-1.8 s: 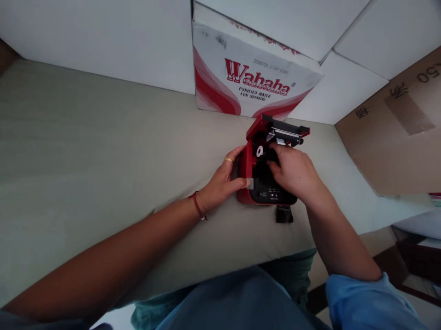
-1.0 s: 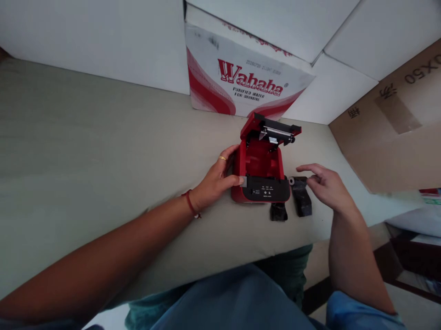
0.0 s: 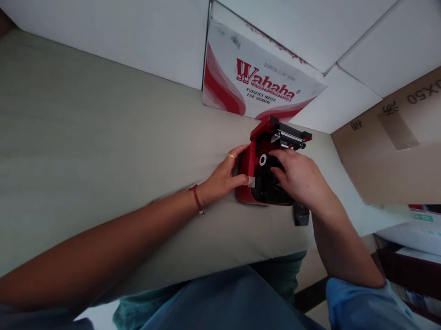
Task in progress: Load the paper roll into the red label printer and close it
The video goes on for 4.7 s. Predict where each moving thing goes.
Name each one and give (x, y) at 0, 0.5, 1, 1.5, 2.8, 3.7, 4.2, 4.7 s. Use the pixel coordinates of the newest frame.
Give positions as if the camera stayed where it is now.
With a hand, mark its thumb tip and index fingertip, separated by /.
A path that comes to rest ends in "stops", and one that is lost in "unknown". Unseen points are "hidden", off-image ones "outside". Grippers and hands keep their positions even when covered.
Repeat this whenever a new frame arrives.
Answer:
left hand: (252, 181)/(251, 147) (252, 181)/(251, 146) (259, 208)/(280, 192) (261, 208)/(284, 205) (248, 180)/(266, 164) (252, 181)/(246, 141) (252, 179)/(250, 148) (252, 178)/(250, 148)
right hand: (274, 167)/(265, 155) (277, 184)/(267, 178) (274, 222)/(271, 202) (328, 139)/(311, 123) (300, 191)/(290, 171) (289, 193)/(280, 184) (269, 167)/(264, 162) unknown

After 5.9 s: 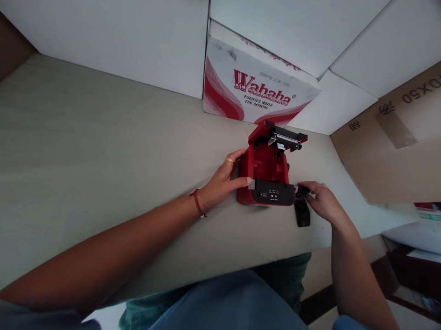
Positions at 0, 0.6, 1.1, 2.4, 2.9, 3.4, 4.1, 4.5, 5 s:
black paper roll with white end: (302, 192) (296, 176) (269, 166) (269, 172) (269, 172) (269, 172) (269, 172) (265, 174) (266, 169)
left hand: (254, 181)/(251, 152) (254, 182)/(251, 153) (253, 182)/(251, 152) (262, 210)/(290, 211) (260, 208)/(285, 200) (251, 183)/(248, 147) (253, 187)/(250, 149) (255, 185)/(251, 151) (255, 185)/(251, 152)
right hand: (305, 194)/(297, 185) (296, 189)/(289, 176) (271, 167)/(263, 155) (328, 146)/(294, 139) (291, 190)/(278, 175) (301, 187)/(288, 174) (279, 215)/(270, 202) (278, 173)/(269, 171) (270, 172)/(265, 165)

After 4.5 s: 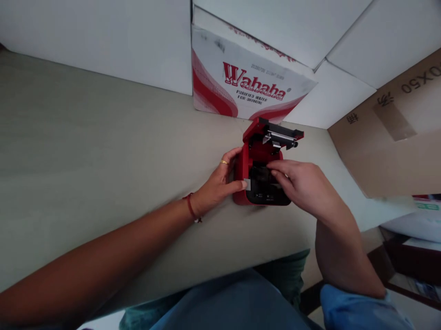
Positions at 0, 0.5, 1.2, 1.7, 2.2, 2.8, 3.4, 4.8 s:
black paper roll with white end: (260, 173) (263, 167) (308, 189) (301, 186) stops
black paper roll with white end: (286, 165) (286, 165) (286, 165) (289, 166) (326, 195) (263, 161) (262, 167) (262, 167)
left hand: (250, 185)/(245, 149) (250, 185)/(246, 149) (250, 183)/(247, 149) (251, 184)/(247, 150) (251, 183)/(247, 149) (250, 184)/(247, 149) (253, 206)/(266, 185) (254, 201)/(263, 174)
right hand: (274, 171)/(264, 169) (266, 169)/(261, 162) (308, 195)/(308, 187) (276, 169)/(271, 162) (323, 203)/(312, 185) (263, 166)/(253, 152) (278, 218)/(267, 205) (292, 184)/(279, 178)

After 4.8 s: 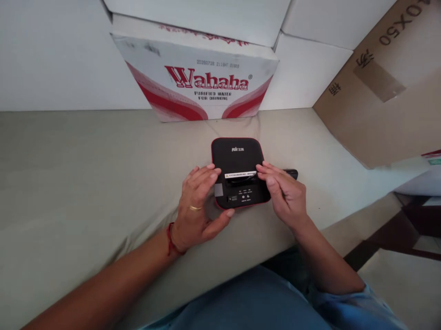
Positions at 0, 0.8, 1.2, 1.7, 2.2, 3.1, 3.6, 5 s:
black paper roll with white end: (291, 174) (291, 174) (291, 174) (291, 174) (291, 174) (289, 175) (322, 192) (230, 174)
black paper roll with white end: (235, 167) (235, 167) (235, 167) (237, 165) (248, 164) (266, 173) stops
right hand: (267, 178)/(253, 175) (261, 210)/(244, 201) (256, 207)/(243, 202) (245, 161)/(237, 161) (250, 177)/(245, 162) (295, 176)/(285, 163) (319, 202)/(300, 188) (270, 119)/(252, 122)

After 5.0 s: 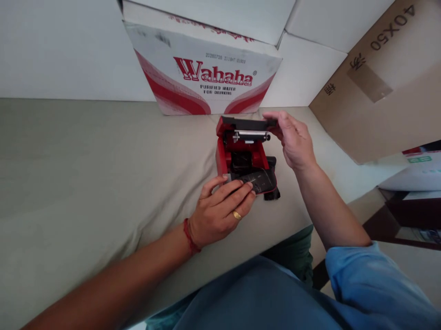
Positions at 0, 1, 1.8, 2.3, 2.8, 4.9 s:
black paper roll with white end: (271, 165) (271, 165) (271, 165) (271, 165) (271, 165) (304, 155)
left hand: (245, 198)/(255, 197) (243, 195)/(255, 198) (242, 198)/(253, 199) (224, 176)/(213, 142) (231, 179)/(217, 144) (229, 177)/(220, 150)
right hand: (278, 113)/(258, 117) (272, 166)/(255, 162) (265, 173)/(250, 169) (260, 198)/(247, 191) (259, 186)/(251, 180) (290, 162)/(287, 148)

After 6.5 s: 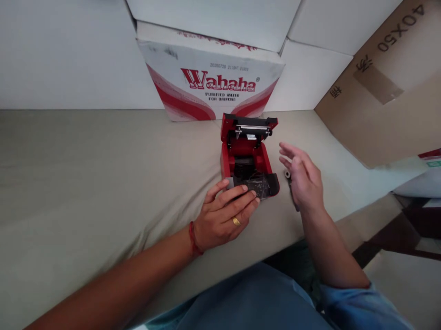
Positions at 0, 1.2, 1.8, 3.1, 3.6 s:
black paper roll with white end: (244, 165) hidden hidden (246, 163) (297, 156)
left hand: (247, 210)/(263, 204) (225, 184)/(241, 164) (229, 179)/(212, 141) (232, 181)/(223, 149) (230, 180)/(222, 149)
right hand: (289, 160)/(280, 146) (275, 174)/(260, 171) (276, 199)/(253, 193) (251, 166)/(244, 161) (296, 165)/(289, 158)

